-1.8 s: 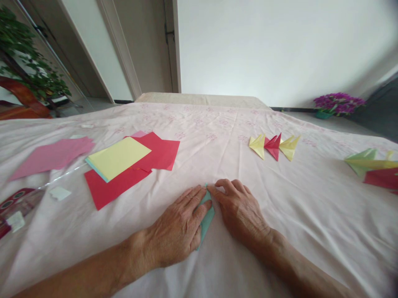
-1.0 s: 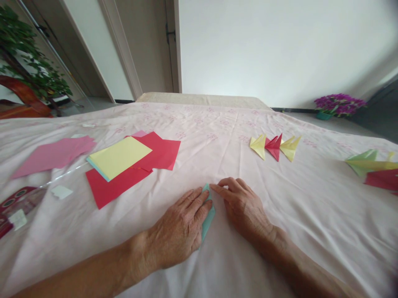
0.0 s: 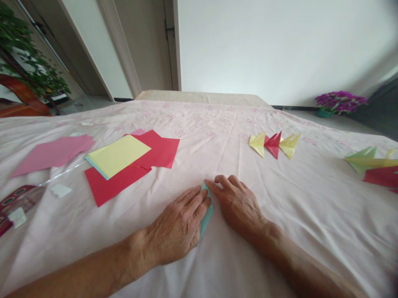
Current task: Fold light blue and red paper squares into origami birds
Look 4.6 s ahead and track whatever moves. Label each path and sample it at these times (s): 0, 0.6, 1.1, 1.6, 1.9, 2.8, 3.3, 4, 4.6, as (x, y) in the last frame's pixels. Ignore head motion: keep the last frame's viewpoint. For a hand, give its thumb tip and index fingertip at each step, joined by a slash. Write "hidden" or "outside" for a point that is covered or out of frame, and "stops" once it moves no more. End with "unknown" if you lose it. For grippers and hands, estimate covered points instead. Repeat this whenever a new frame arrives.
left hand: (201, 223)/(214, 203) (201, 223)/(215, 204) (200, 221)/(213, 204) (202, 223)/(211, 205) (201, 223)/(212, 207) (200, 224)/(213, 206) (199, 235)/(215, 209) (174, 243)/(194, 226) (197, 210)/(204, 201)
right hand: (219, 194)/(207, 185) (221, 195)/(205, 188) (226, 193)/(207, 186) (223, 192)/(207, 188) (221, 191)/(206, 185) (219, 190)/(202, 182) (229, 213)/(207, 199) (224, 223)/(205, 210) (217, 217)/(206, 207)

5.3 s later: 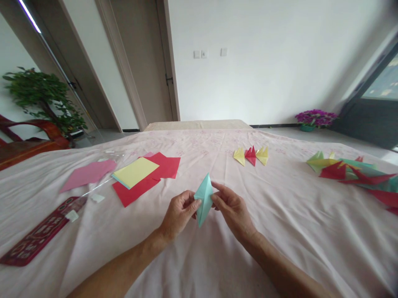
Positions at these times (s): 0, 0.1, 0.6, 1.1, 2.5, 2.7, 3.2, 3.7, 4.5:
light blue folded origami paper: (205, 198) (205, 199) (203, 204) (203, 204) (200, 211) (202, 212) (204, 208) (199, 208) (200, 210)
left hand: (202, 200)/(201, 203) (202, 199)/(203, 202) (199, 200)/(199, 205) (197, 204)/(197, 202) (191, 204)/(194, 205) (193, 208)/(199, 211) (202, 210)/(201, 210) (196, 210)/(196, 206) (199, 209)/(194, 207)
right hand: (212, 195)/(209, 185) (213, 195)/(211, 183) (211, 200)/(210, 187) (213, 204)/(212, 203) (216, 202)/(215, 197) (209, 206)/(211, 197) (212, 208)/(213, 203) (208, 211)/(215, 212) (209, 207)/(214, 209)

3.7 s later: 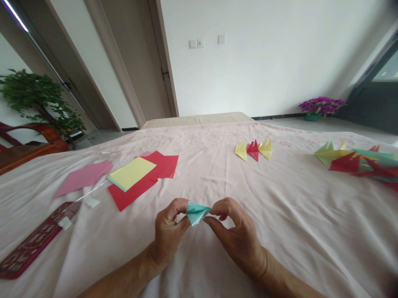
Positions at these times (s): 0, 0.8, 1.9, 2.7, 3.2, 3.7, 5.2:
left hand: (194, 214)/(194, 210) (197, 213)/(192, 211) (203, 211)/(193, 215) (198, 213)/(202, 213) (196, 206)/(202, 212) (204, 217)/(201, 210) (203, 211)/(194, 216)
right hand: (207, 216)/(214, 217) (207, 211)/(214, 214) (204, 208)/(209, 213) (206, 201)/(210, 212) (206, 201)/(209, 210) (203, 207)/(207, 213) (203, 204)/(205, 207)

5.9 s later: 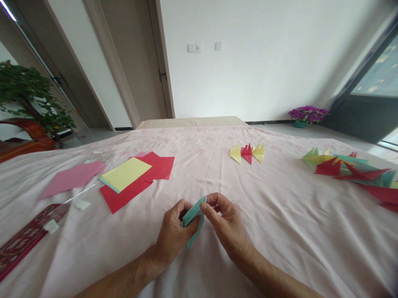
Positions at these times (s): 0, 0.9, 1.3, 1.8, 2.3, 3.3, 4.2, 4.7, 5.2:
left hand: (199, 215)/(191, 219) (203, 216)/(197, 221) (200, 211)/(196, 224) (200, 210)/(196, 225) (203, 212)/(198, 223) (193, 200)/(190, 211) (187, 191)/(194, 192) (196, 203)/(192, 188) (192, 208)/(193, 196)
right hand: (202, 203)/(203, 208) (200, 206)/(202, 210) (205, 203)/(206, 206) (204, 201)/(203, 204) (203, 203)/(208, 214) (194, 214)/(203, 222) (196, 213)/(202, 218) (202, 205)/(202, 208) (208, 214)/(197, 215)

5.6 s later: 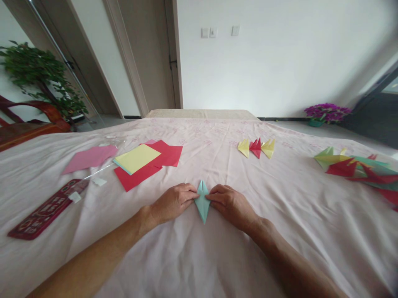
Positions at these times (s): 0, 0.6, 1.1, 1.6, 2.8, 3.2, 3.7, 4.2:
left hand: (196, 200)/(204, 200) (196, 197)/(198, 198) (198, 193)/(195, 196) (199, 192)/(195, 193) (200, 194)/(205, 181) (203, 196)/(206, 180) (202, 199)/(208, 178) (202, 200)/(206, 189)
right hand: (212, 201)/(203, 200) (211, 198)/(210, 198) (211, 194)/(212, 198) (211, 195)/(212, 192) (211, 194)/(205, 191) (205, 194)/(205, 189) (216, 191)/(211, 184) (223, 186)/(218, 180)

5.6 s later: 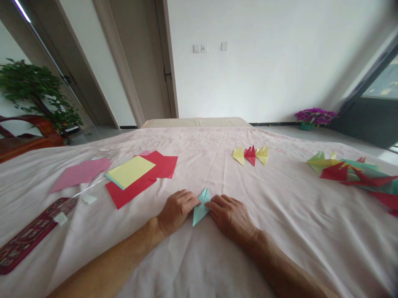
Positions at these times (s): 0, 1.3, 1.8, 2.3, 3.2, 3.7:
light blue folded origami paper: (201, 207) (205, 199) stops
left hand: (198, 205)/(199, 206) (203, 196)/(196, 198) (203, 196)/(205, 190) (206, 201)/(208, 190) (206, 205)/(211, 189) (206, 202)/(208, 185)
right hand: (210, 209)/(209, 210) (210, 201)/(215, 204) (209, 201)/(207, 195) (208, 199)/(207, 198) (210, 202)/(210, 200) (219, 205)/(213, 194)

